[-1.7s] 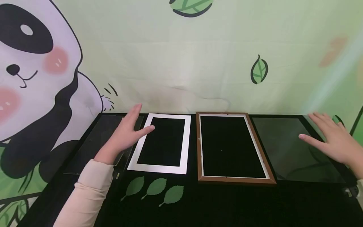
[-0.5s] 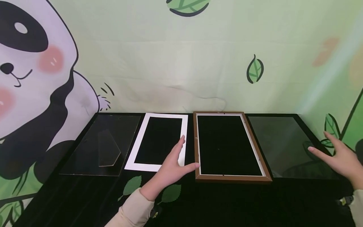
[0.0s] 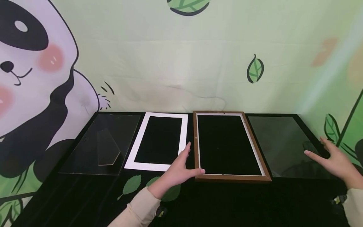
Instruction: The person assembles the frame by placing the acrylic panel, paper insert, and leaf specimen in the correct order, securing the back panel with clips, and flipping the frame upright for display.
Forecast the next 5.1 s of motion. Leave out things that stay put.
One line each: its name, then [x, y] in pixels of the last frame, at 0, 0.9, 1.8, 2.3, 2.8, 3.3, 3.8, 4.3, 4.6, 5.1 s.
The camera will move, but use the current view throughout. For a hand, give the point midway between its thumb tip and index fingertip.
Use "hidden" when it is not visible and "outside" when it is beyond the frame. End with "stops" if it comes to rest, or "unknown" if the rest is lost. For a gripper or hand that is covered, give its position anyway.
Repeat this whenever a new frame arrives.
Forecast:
clear acrylic panel: [286, 144] [286, 144] [286, 144] [286, 144] [286, 144] [286, 144] [286, 144] [286, 144] [289, 143] [293, 140]
left hand: [194, 152] [195, 157] [195, 160] stops
right hand: [303, 140] [306, 148] [309, 157] unknown

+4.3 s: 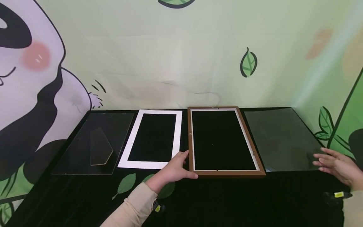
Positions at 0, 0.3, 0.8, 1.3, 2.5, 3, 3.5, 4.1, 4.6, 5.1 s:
clear acrylic panel: [281, 138] [283, 137] [287, 135] [272, 132] [231, 136] [225, 136] [223, 137] stops
right hand: [306, 148] [307, 145] [311, 140] [293, 136] [254, 143] [247, 142] [246, 142] [243, 142] stops

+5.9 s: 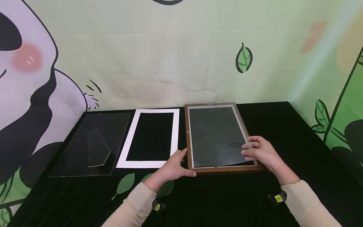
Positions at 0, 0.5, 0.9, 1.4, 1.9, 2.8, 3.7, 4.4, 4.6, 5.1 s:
right hand: [238, 141] [240, 140] [241, 143] [242, 143] [242, 143] [241, 146] [242, 146] [242, 147] [242, 147] [245, 149]

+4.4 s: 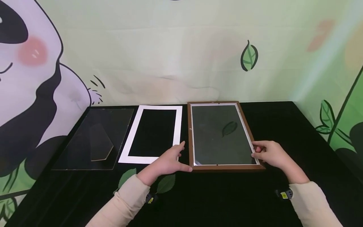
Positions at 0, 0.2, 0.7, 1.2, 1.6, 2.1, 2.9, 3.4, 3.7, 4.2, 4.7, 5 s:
white paper mat insert: [153, 133] [153, 133] [153, 133] [153, 133] [153, 133] [153, 134] [155, 133] [157, 133] [157, 132] [159, 130] [156, 123] [158, 118]
left hand: [186, 151] [177, 147] [147, 142] [134, 148] [133, 149] [132, 150] [129, 152] [132, 151] [132, 149] [132, 147] [129, 143] [130, 141]

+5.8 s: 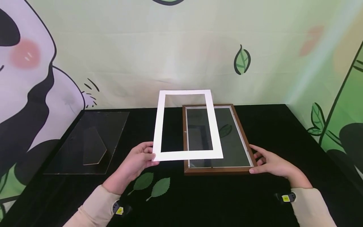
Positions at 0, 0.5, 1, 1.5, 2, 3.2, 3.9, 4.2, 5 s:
white paper mat insert: [187, 123] [203, 125] [212, 127] [215, 130] [215, 131] [216, 133] stops
left hand: [156, 146] [173, 147] [183, 149] [187, 150] stops

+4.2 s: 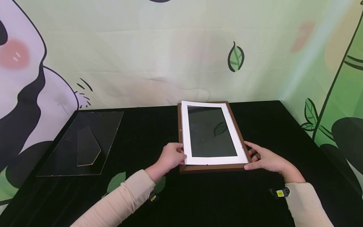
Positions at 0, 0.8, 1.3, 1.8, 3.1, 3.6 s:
left hand: [183, 147] [183, 149] [182, 132] [178, 110] [182, 107] unknown

